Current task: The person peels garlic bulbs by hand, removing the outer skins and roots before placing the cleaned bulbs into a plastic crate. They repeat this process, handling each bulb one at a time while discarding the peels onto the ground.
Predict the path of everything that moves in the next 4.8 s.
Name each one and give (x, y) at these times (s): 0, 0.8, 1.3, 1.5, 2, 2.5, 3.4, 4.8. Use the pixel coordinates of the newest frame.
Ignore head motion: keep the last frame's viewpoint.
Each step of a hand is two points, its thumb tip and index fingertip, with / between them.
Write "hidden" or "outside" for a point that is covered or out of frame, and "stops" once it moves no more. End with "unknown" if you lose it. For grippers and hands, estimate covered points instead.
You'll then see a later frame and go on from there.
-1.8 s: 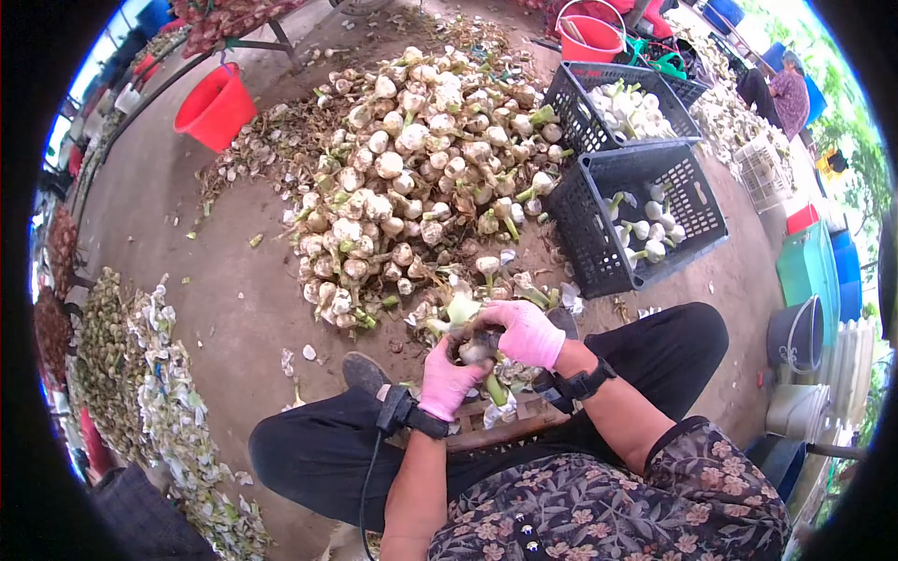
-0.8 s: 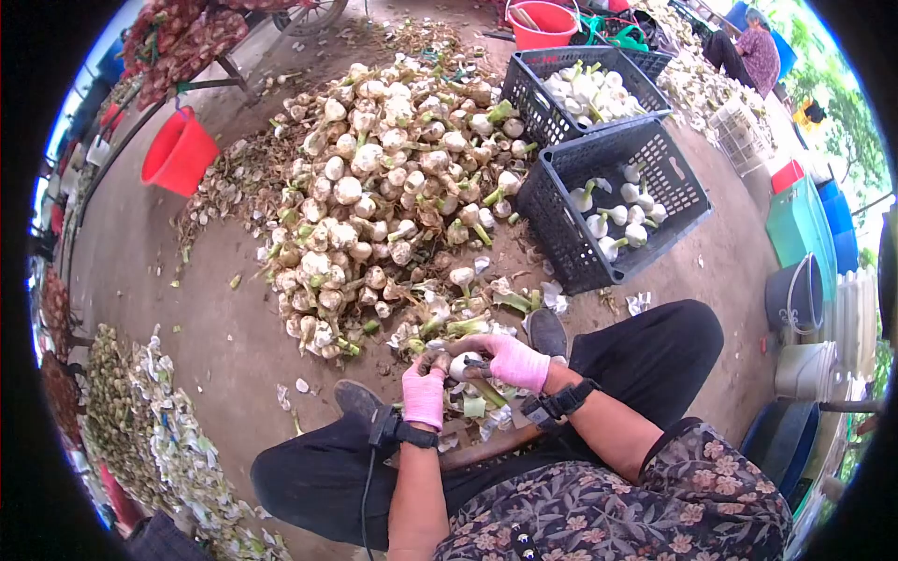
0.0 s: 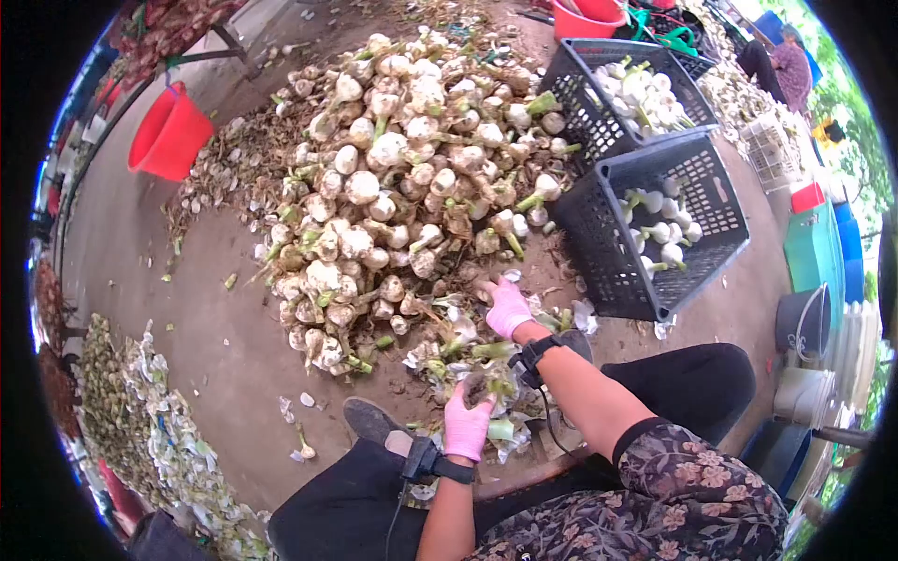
garlic bulb: (484, 292) (451, 406) (471, 409) (474, 374) (321, 30) hidden hidden hidden
garlic bulb: hidden hidden hidden hidden hidden (426, 309) (438, 429) (457, 419)
left hand: (489, 398)/(481, 377) (480, 420)/(437, 391) (492, 436)/(438, 405) (460, 419)/(425, 395) (452, 399)/(431, 382) (463, 390)/(446, 371) (459, 433)/(423, 414) (438, 416)/(425, 403)
right hand: (491, 300)/(486, 279) (477, 388)/(466, 369) (483, 385)/(461, 368) (483, 364)/(469, 353) (419, 209)/(402, 190) (452, 305)/(442, 297) (441, 419)/(434, 401) (481, 401)/(467, 386)

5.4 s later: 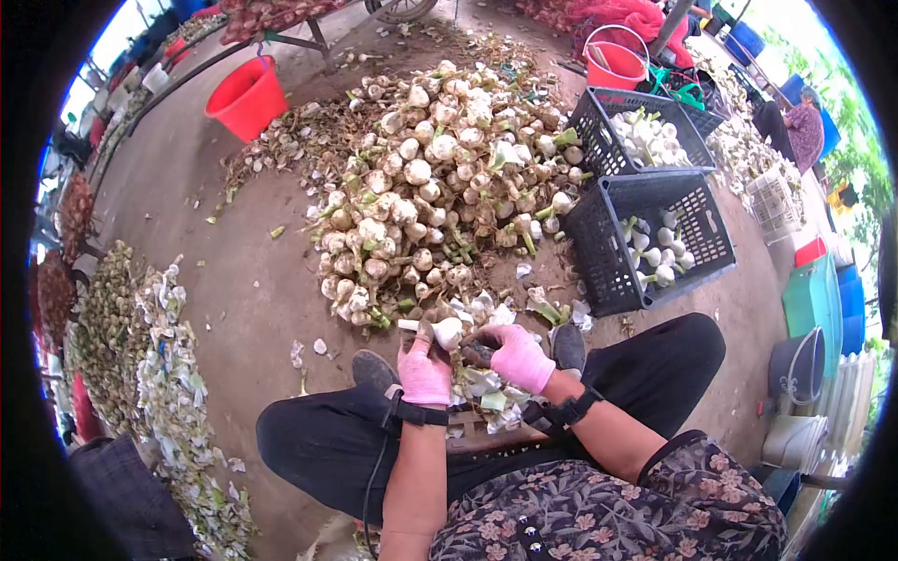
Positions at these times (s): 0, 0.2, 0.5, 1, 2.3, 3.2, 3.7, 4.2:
garlic bulb: hidden hidden hidden hidden (465, 262) (441, 327) (463, 332) (459, 333)
left hand: (422, 325)/(422, 313) (431, 325)/(423, 314) (455, 333)/(443, 321) (428, 330)/(430, 322) (463, 329)/(450, 308) (462, 337)/(431, 318) (454, 337)/(459, 324) (474, 341)/(451, 318)
right hand: (468, 358)/(468, 345) (464, 344)/(473, 334) (474, 340)/(473, 337) (481, 362)/(483, 346) (465, 257)/(469, 248) (457, 320)/(454, 302) (493, 323)/(478, 303) (491, 322)/(486, 309)

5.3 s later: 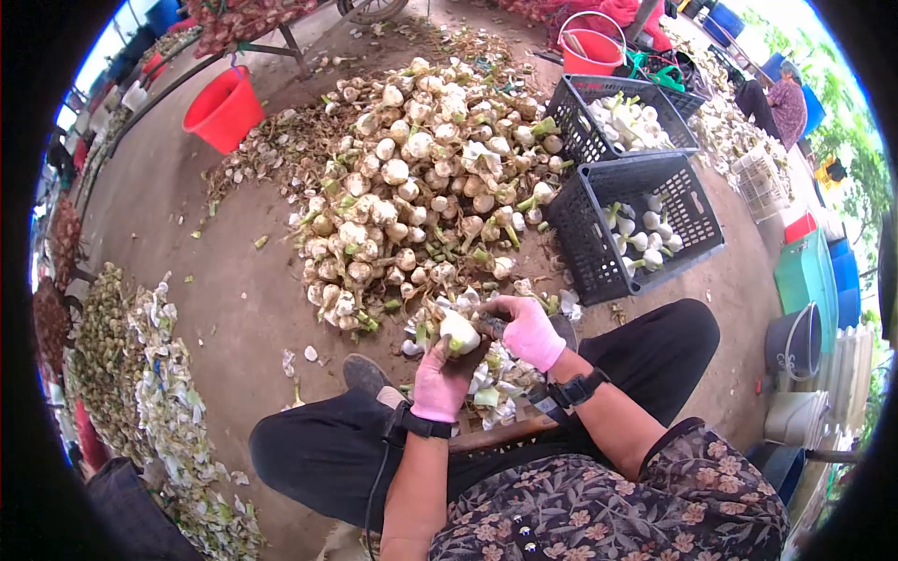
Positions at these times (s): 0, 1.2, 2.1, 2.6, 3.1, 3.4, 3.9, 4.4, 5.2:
garlic bulb: (459, 334) (477, 351) (486, 368) (466, 346) (594, 152) hidden hidden hidden hidden
garlic bulb: (502, 266) (502, 266) (502, 266) (502, 266) (502, 266) (493, 256) (457, 309) (449, 324) (449, 328)
left hand: (446, 341)/(454, 321) (492, 361)/(465, 325) (492, 390)/(478, 352) (453, 346)/(448, 340) (473, 344)/(474, 338) (482, 344)/(475, 333) (462, 335)/(430, 309) (448, 348)/(425, 317) (430, 333)/(447, 323)
right hand: (479, 327)/(474, 316) (504, 330)/(485, 309) (495, 374)/(496, 365) (480, 364)/(463, 331) (593, 182)/(587, 168) (500, 255)/(497, 243) (453, 302)/(449, 291) (437, 318)/(440, 309) (484, 324)/(461, 309)

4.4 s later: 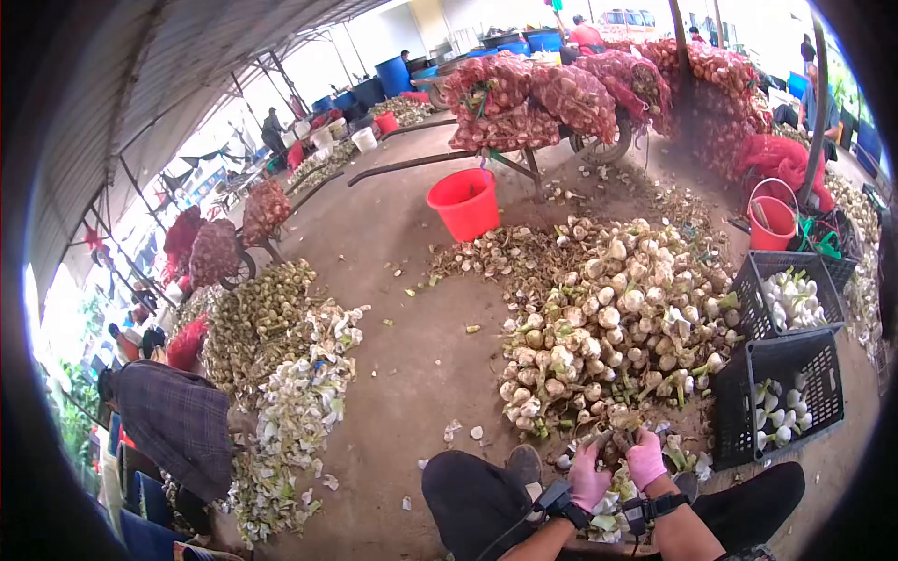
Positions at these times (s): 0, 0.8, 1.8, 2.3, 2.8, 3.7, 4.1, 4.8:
garlic bulb: (615, 447) (612, 451) (603, 463) (594, 452) (604, 449) (590, 448) (586, 448) (612, 450)
left hand: (608, 463)/(604, 435) (599, 449)/(613, 446) (596, 454)/(596, 443) (581, 440)/(588, 429) (610, 454)/(607, 437) (594, 444)/(594, 438) (572, 442)/(583, 431) (597, 442)/(599, 434)
right hand: (613, 437)/(617, 432) (643, 451)/(632, 436) (622, 465)/(618, 456) (621, 447)/(620, 445) (625, 460)/(624, 459) (621, 453)/(620, 440) (623, 488)/(604, 478) (618, 462)/(620, 468)

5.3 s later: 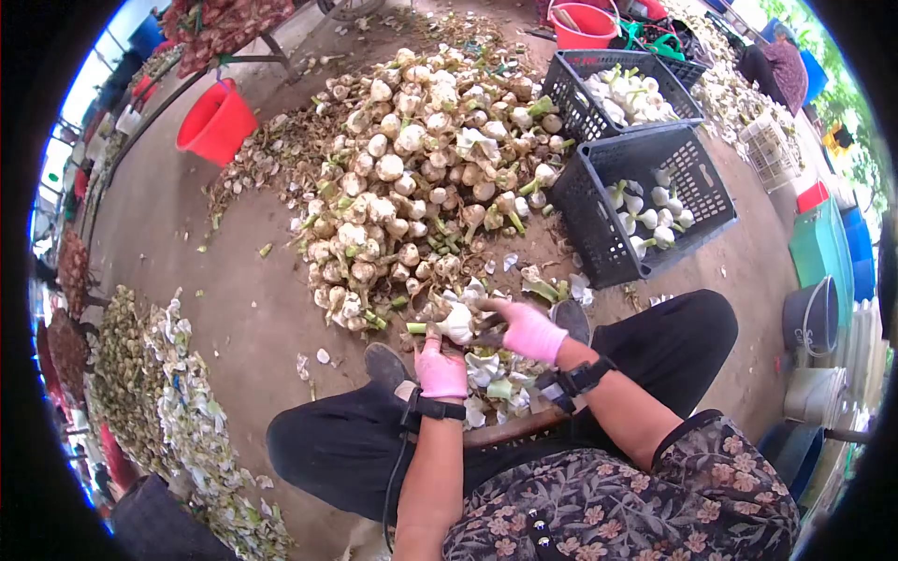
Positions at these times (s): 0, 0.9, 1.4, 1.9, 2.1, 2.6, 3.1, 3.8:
garlic bulb: hidden (491, 207) (443, 301) (451, 326) (446, 331) (454, 330) (459, 329) (461, 341)
left hand: (425, 326)/(433, 312) (466, 324)/(451, 319) (456, 320)/(437, 305) (470, 338)/(439, 313) (468, 342)/(436, 318) (474, 343)/(445, 318) (428, 326)/(461, 319) (457, 348)/(450, 325)
right hand: (482, 339)/(479, 307) (502, 205)/(497, 193) (460, 289)/(448, 274) (446, 305)/(445, 306) (449, 320)/(450, 316) (460, 316)/(465, 307) (469, 319)/(476, 317) (504, 302)/(496, 294)

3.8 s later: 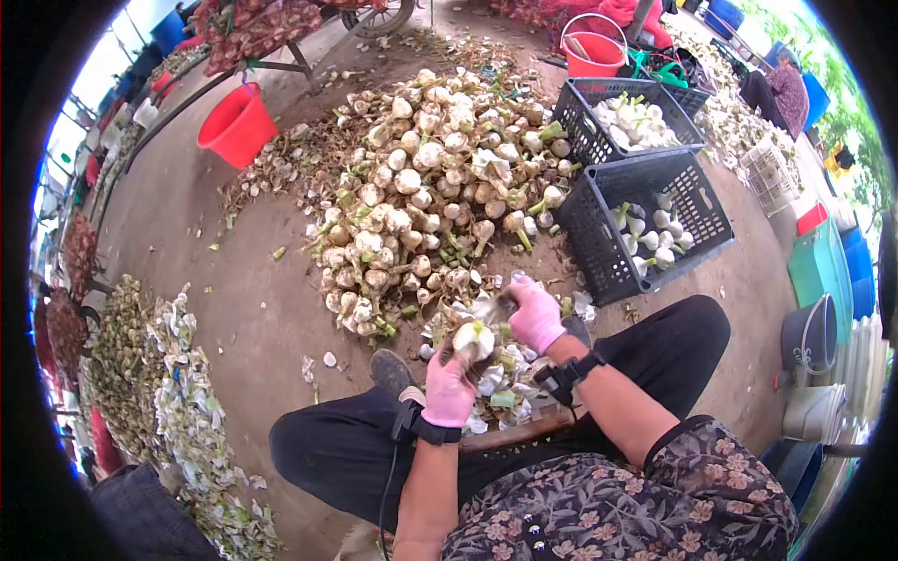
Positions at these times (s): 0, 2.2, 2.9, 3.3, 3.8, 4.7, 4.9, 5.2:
garlic bulb: (473, 341) (610, 159) hidden hidden hidden hidden hidden hidden
garlic bulb: (483, 231) (483, 231) (483, 250) (447, 322) (454, 338) (457, 332) (473, 332) (476, 331)
left hand: (469, 347)/(462, 326) (475, 349)/(464, 332) (487, 330)/(483, 318) (464, 329)/(447, 314) (491, 347)/(448, 322) (467, 336)/(459, 318) (476, 348)/(463, 320) (473, 346)/(469, 317)
right hand: (513, 308)/(506, 300) (613, 173)/(602, 164) (495, 252)/(485, 240) (473, 327)/(437, 304) (457, 317)/(459, 310) (485, 333)/(482, 322) (496, 304)/(490, 294) (509, 302)/(502, 270)

